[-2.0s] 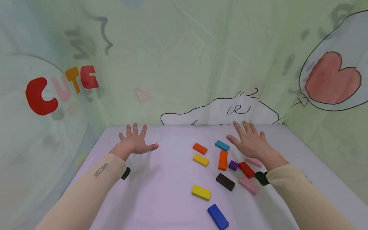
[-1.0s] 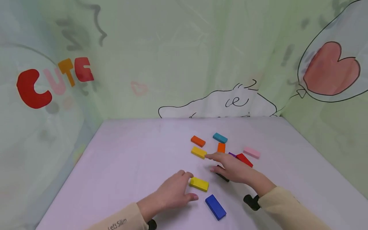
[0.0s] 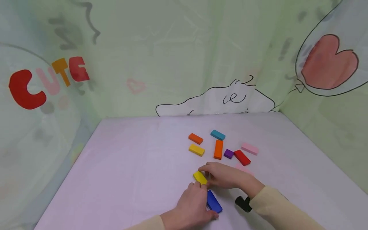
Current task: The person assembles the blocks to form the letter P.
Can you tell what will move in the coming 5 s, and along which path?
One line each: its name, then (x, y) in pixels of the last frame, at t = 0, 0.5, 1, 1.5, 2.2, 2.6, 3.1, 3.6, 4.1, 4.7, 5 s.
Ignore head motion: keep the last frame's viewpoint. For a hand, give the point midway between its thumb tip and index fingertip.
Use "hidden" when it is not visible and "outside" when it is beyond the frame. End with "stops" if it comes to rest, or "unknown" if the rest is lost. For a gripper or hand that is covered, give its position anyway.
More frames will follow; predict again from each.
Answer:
blue block: (214, 202) (211, 204) (211, 205) (211, 206) (211, 205) (210, 205) (183, 197) (148, 191) (140, 192) stops
yellow block: (201, 178) (204, 182) (206, 184) (206, 184) (207, 184) (207, 184) (182, 178) (150, 173) (141, 173) stops
left hand: (222, 202) (219, 205) (217, 206) (217, 205) (216, 209) (216, 208) (190, 201) (156, 189) (147, 189) stops
right hand: (210, 179) (213, 180) (215, 183) (217, 185) (218, 186) (217, 186) (193, 178) (162, 173) (153, 173) stops

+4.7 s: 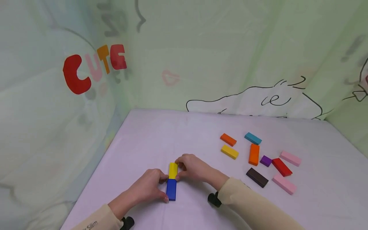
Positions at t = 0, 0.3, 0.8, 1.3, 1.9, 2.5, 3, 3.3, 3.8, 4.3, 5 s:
long orange block: (254, 155) (254, 155) (254, 155) (254, 155) (254, 155) (254, 155) (254, 155) (253, 155) (246, 156) (241, 160) (240, 166)
left hand: (178, 188) (178, 188) (177, 180) (181, 180) stops
right hand: (184, 171) (184, 171) (189, 170) (206, 172) (231, 163) (264, 153) (266, 156) (265, 156) (257, 158) (253, 162) (251, 169)

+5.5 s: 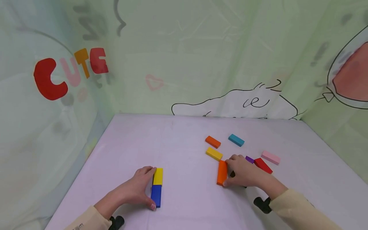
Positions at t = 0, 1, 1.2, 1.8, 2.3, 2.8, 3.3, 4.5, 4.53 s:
long orange block: (222, 173) (209, 174) (204, 173) (190, 167) (180, 162) (173, 158) (170, 158) (160, 157) (160, 157)
right hand: (233, 175) (219, 176) (215, 174) (201, 167) (191, 161) (183, 158) (180, 157) (170, 155) (170, 155)

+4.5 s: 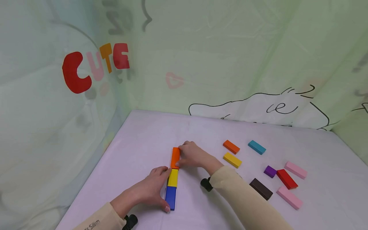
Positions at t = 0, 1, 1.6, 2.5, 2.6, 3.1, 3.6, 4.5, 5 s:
left hand: (182, 188) (182, 188) (182, 188) (182, 168) stops
right hand: (186, 157) (185, 158) (186, 161) (185, 161) (185, 161) (184, 161) (188, 158) (240, 157) (241, 159)

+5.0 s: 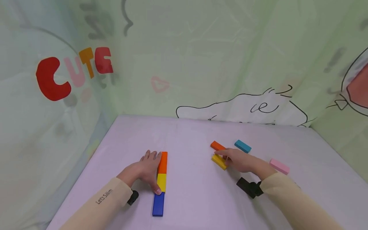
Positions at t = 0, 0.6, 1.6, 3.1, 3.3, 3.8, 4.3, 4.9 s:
yellow block: (219, 162) (218, 165) (193, 154) (171, 146) (169, 145) (165, 146) stops
right hand: (228, 159) (229, 164) (203, 154) (181, 144) (179, 143) (175, 144) stops

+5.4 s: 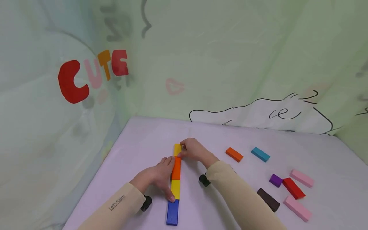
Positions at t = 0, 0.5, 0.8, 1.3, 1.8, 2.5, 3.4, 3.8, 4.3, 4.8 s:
short orange block: (234, 154) (234, 154) (234, 154) (234, 154) (234, 154) (234, 154) (235, 156) (231, 157) (219, 154) (203, 149)
left hand: (185, 177) (185, 170) (185, 169) (185, 159) (185, 160) unknown
right hand: (188, 150) (188, 151) (188, 151) (188, 151) (188, 151) (226, 144) (245, 155) (240, 156) (228, 153) (212, 148)

